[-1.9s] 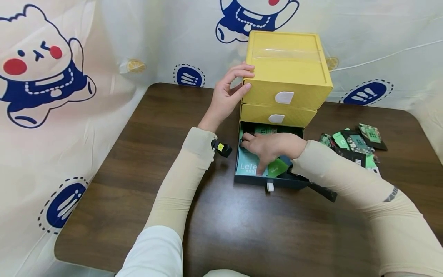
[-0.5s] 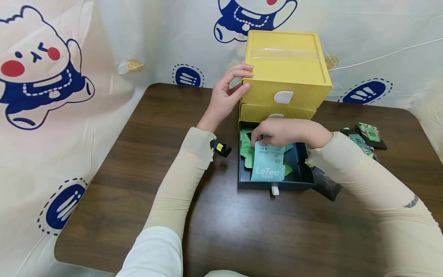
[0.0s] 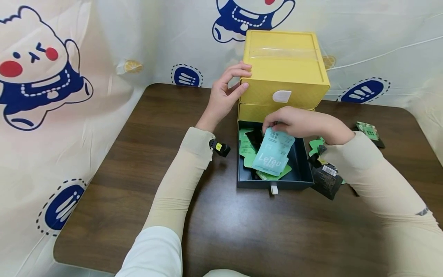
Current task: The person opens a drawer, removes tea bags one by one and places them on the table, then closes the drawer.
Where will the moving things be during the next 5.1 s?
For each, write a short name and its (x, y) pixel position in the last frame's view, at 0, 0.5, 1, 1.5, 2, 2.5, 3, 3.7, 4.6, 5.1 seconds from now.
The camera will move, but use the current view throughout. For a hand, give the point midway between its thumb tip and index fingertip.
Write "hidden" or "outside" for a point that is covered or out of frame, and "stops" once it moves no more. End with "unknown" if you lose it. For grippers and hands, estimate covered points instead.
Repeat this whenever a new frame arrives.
light blue LeTea tea bag: (273, 152) (303, 137) (337, 132) (360, 142) (360, 146) (354, 148) stops
black tea bag with green label: hidden (271, 137) (271, 137) (271, 137) (271, 137) (271, 137) (271, 137) (271, 137) (267, 144) (268, 152)
right hand: (262, 131) (304, 114) (361, 117) (372, 136) (373, 140) (372, 125) (330, 114) (272, 127) (259, 142) (258, 145)

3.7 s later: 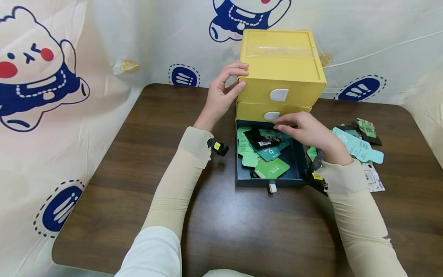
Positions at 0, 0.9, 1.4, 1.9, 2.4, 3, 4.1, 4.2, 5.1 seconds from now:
black tea bag with green label: (269, 135) (265, 142) (266, 150) (268, 151) (269, 151) (299, 140) hidden hidden (354, 142)
right hand: (270, 125) (257, 141) (256, 143) (258, 140) (264, 137) (294, 124) unknown

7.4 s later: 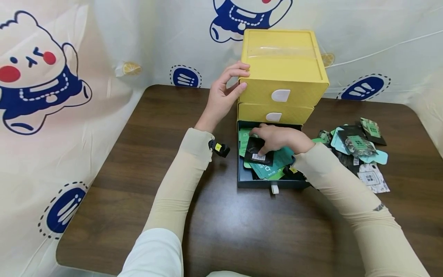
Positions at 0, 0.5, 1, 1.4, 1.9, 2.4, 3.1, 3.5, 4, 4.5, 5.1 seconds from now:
black tea bag with barcode: (260, 152) (262, 155) (263, 153) (266, 150) (281, 143) (318, 135) (357, 129) (358, 135) (357, 140) stops
right hand: (248, 144) (253, 145) (255, 142) (259, 136) (277, 128) (319, 121) (359, 119) (364, 127) (363, 125) (324, 123) (271, 134)

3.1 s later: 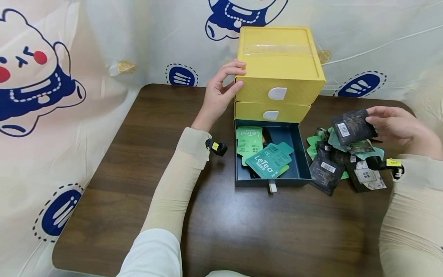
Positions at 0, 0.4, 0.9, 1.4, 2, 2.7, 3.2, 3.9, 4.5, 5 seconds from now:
black tea bag with barcode: (354, 127) (355, 133) (355, 137) stops
teal LeTea tea bag: (269, 160) (269, 160) (269, 160) (269, 160) (269, 160) (271, 162) (275, 162) (275, 167) (275, 165) (288, 148)
right hand: (356, 117) (360, 124) (360, 123) (321, 122) (268, 132) (250, 146) (257, 149) (262, 153) (262, 152) (271, 132)

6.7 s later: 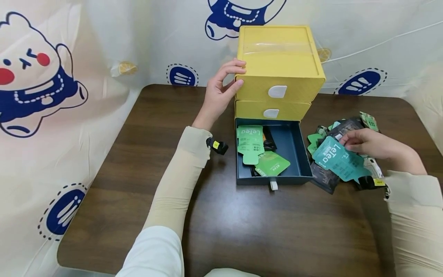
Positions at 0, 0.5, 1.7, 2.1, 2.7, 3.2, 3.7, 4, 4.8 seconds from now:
light green LeTea tea bag: (250, 143) (250, 143) (249, 146) (252, 153) (251, 152) (251, 150) (258, 149) (266, 147) (326, 122)
right hand: (339, 146) (316, 130) (237, 139) (240, 142) (241, 140) (242, 136) (254, 129) (264, 127) (342, 114)

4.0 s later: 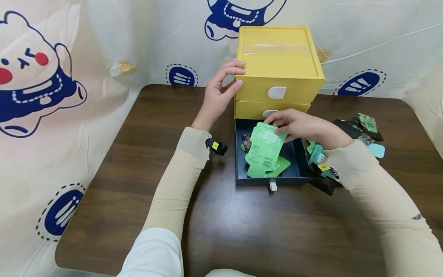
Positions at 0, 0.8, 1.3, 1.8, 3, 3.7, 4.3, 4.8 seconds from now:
light green LeTea tea bag: (265, 148) (326, 123) (351, 123) (348, 132) (313, 121) stops
right hand: (264, 127) (341, 115) (369, 121) (368, 128) (288, 113) (250, 132) (246, 139) (246, 140)

